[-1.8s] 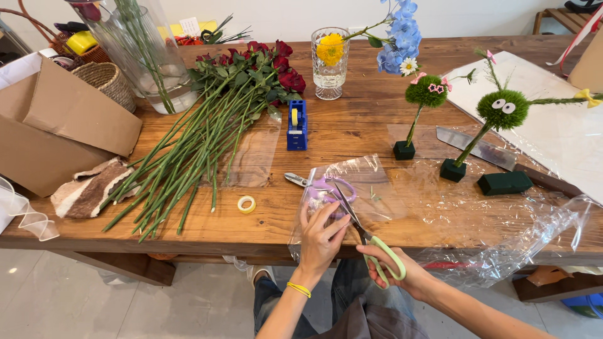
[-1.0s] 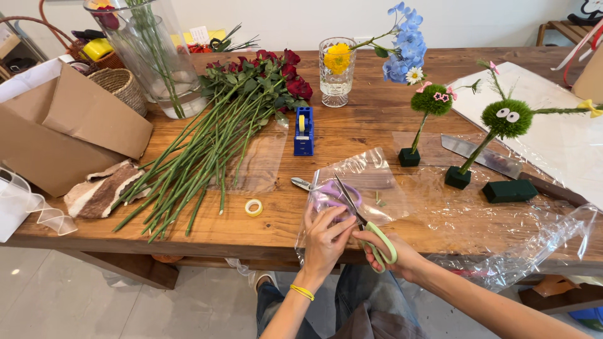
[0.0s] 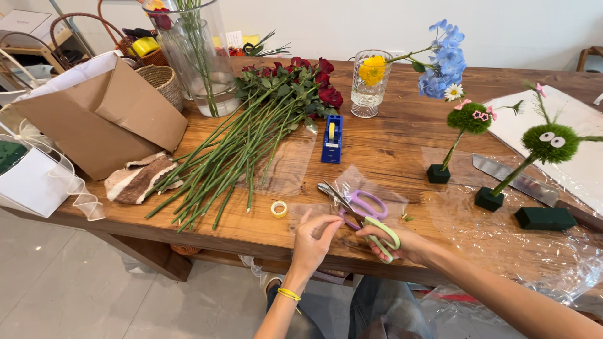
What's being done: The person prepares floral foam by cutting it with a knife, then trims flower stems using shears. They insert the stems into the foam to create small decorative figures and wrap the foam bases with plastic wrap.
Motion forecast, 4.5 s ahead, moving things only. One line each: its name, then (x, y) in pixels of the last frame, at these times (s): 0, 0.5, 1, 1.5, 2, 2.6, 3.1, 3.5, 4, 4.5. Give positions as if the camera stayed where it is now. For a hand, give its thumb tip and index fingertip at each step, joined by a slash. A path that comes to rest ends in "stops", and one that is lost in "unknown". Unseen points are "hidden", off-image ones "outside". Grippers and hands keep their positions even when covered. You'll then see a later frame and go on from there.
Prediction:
green-handled scissors: (363, 220) (363, 217) (359, 216) (357, 218) (357, 217) (353, 215) (352, 220) (348, 221) (342, 222) (344, 226)
clear plastic wrap sheet: (351, 202) (362, 190) (388, 174) (410, 167) (412, 162) (370, 176) (364, 166) stops
left hand: (341, 223)/(344, 220) (333, 219)/(337, 222) (326, 212)/(330, 213) (336, 208)/(341, 211) (345, 225)/(333, 226) (324, 225)/(325, 221) (316, 219)/(315, 221) (313, 216)/(315, 218) stops
right hand: (354, 232)/(371, 243) (356, 230)/(374, 240) (354, 231)/(374, 236) (356, 234)/(374, 236) (354, 236)/(381, 238) (348, 230)/(370, 235) (350, 236)/(374, 238) (344, 235)/(365, 243) (338, 236)/(359, 242) (341, 241)/(362, 244)

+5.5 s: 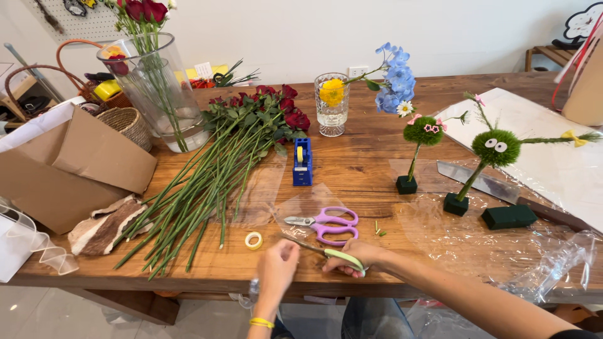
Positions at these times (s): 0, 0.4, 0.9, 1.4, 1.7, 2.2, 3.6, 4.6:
green-handled scissors: (325, 251) (337, 250) (393, 247) (385, 244) (384, 241) (365, 178) (351, 193) (379, 223)
clear plastic wrap sheet: (307, 205) (307, 205) (307, 205) (307, 205) (338, 174) (328, 164) (322, 175) (322, 175)
clear plastic wrap sheet: (253, 191) (253, 191) (253, 191) (253, 191) (253, 191) (253, 191) (254, 188) (314, 234)
left hand: (295, 248)/(297, 254) (294, 213)/(292, 209) (306, 200)/(301, 202) (329, 191)/(313, 198) (336, 201)/(309, 195) (315, 174)/(289, 177) (265, 193)/(262, 196) (344, 262)/(325, 245)
right hand: (323, 270)/(345, 270) (334, 272)/(360, 265) (399, 263)/(421, 249) (386, 264)/(415, 242) (386, 267)/(414, 241) (359, 198)/(367, 197) (338, 208)/(336, 214) (365, 240)/(360, 239)

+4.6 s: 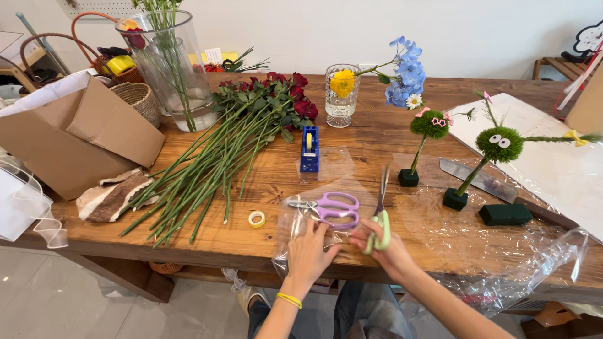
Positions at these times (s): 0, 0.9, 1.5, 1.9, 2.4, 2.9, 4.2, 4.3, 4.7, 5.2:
green-handled scissors: (380, 213) (368, 250) (367, 250) (370, 252) (370, 249) (369, 247) (362, 233) (361, 231) (358, 227) (351, 224)
clear plastic wrap sheet: (316, 218) (330, 207) (333, 205) (334, 204) (336, 202) (334, 204) (334, 215) (334, 213) (328, 219) (334, 210)
left hand: (343, 247)/(325, 230) (329, 235)/(331, 237) (334, 232)/(337, 228) (334, 231)/(338, 225) (339, 232)/(342, 227) (339, 237)/(343, 231) (339, 242)/(346, 237) (338, 241)/(344, 237) (332, 241)/(339, 236) (315, 231)/(321, 230)
right hand: (365, 227)/(360, 227) (362, 261)/(380, 283) (358, 260)/(380, 277) (361, 264)/(385, 277) (361, 262)/(385, 278) (361, 262)/(385, 275) (354, 248)/(378, 259) (353, 248)/(376, 257) (350, 243)/(373, 253) (344, 239)/(365, 246)

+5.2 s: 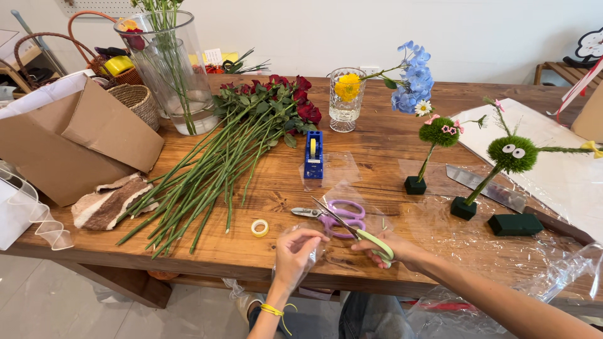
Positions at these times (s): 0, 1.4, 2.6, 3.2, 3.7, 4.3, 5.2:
green-handled scissors: (356, 233) (339, 231) (316, 229) (316, 228) (315, 230) (312, 234) (298, 233)
clear plastic wrap sheet: (339, 218) (316, 210) (306, 201) (325, 205) (325, 205) (325, 205) (339, 186)
crumpled clear plastic offcut: hidden hidden (252, 252) (251, 253) (252, 254) (245, 259) (279, 178)
left hand: (320, 240)/(326, 240) (301, 219)/(302, 221) (295, 222)/(298, 222) (294, 224)/(298, 224) (296, 226)/(299, 226) (290, 225)/(293, 225) (323, 164)/(304, 168)
right hand: (349, 248)/(371, 255) (336, 247)/(352, 257) (317, 248)/(334, 253) (315, 245)/(332, 251) (313, 248)/(331, 253) (309, 248)/(331, 249) (336, 202)/(338, 194)

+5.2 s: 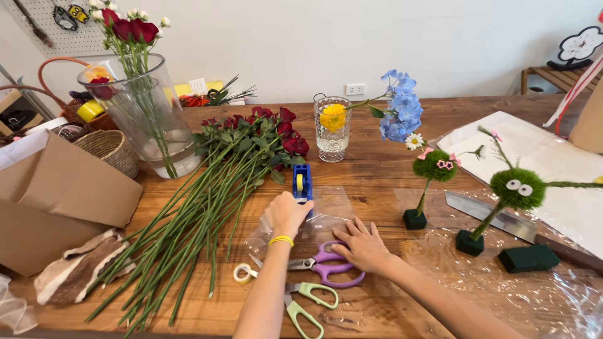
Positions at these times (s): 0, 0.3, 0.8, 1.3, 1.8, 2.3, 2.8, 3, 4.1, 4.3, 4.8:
clear plastic wrap sheet: (332, 234) (320, 212) (321, 218) (429, 306) (435, 317) (418, 315) (428, 331) (437, 336) outside outside outside
crumpled clear plastic offcut: (266, 229) (252, 210) (271, 234) (344, 273) (262, 238) (239, 235) (237, 245) stops
blue tape dispenser: (301, 187) (290, 180) (297, 189) (295, 198) stops
left hand: (314, 203)/(294, 206) (288, 182)/(269, 190) (294, 196)/(285, 196) (332, 225)/(340, 218) (279, 235)/(289, 208) (288, 228)/(261, 220) (374, 270)/(371, 249) (389, 285)/(390, 288) (398, 298)/(404, 294) (398, 298)/(401, 293) (412, 314)/(385, 282)
right hand: (331, 244)/(333, 232) (320, 232)/(322, 217) (321, 239)/(319, 215) (417, 279)/(424, 239) (423, 278)/(415, 252) (408, 277)/(399, 282) (398, 277)/(402, 285) (405, 289)/(400, 280) (406, 305)/(398, 300) (409, 300)/(401, 295) (412, 298)/(394, 265)

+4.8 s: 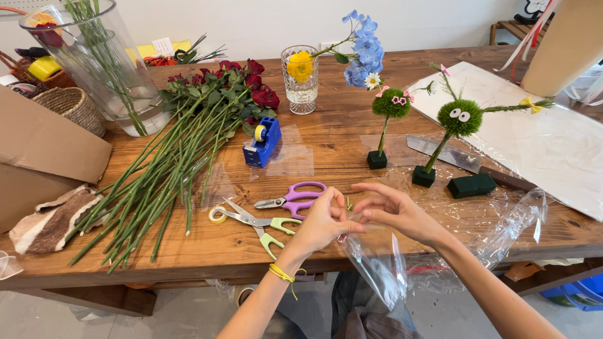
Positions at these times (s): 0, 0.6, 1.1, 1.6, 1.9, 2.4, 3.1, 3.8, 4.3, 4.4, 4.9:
clear plastic wrap sheet: (375, 261) (375, 272) (379, 227) (376, 225) (380, 225) (380, 247) (371, 250) (381, 223) (382, 221) (383, 220) (382, 214)
green flower figure with googly eyes and foam base: (459, 121) (459, 121) (459, 121) (459, 121) (459, 121) (459, 121) (459, 121) (459, 121) (459, 121) (460, 125) (471, 127)
left hand: (365, 230)/(344, 208) (378, 235)/(352, 203) (358, 212)/(357, 213) (362, 203)/(358, 203) (359, 201)/(358, 204) (339, 194)/(337, 200) (371, 253)/(382, 257) (370, 216)/(365, 225) (366, 219)/(361, 225) (369, 221)/(362, 226) (373, 220)/(363, 224)
right hand: (364, 214)/(350, 189) (368, 216)/(351, 207) (370, 215)/(363, 217) (381, 191)/(355, 196) (369, 202)/(363, 200) (389, 205)/(382, 209) (383, 220)/(395, 228) (396, 231)/(400, 235) (435, 167)/(445, 154) (430, 164)/(438, 154) (445, 154)/(446, 151)

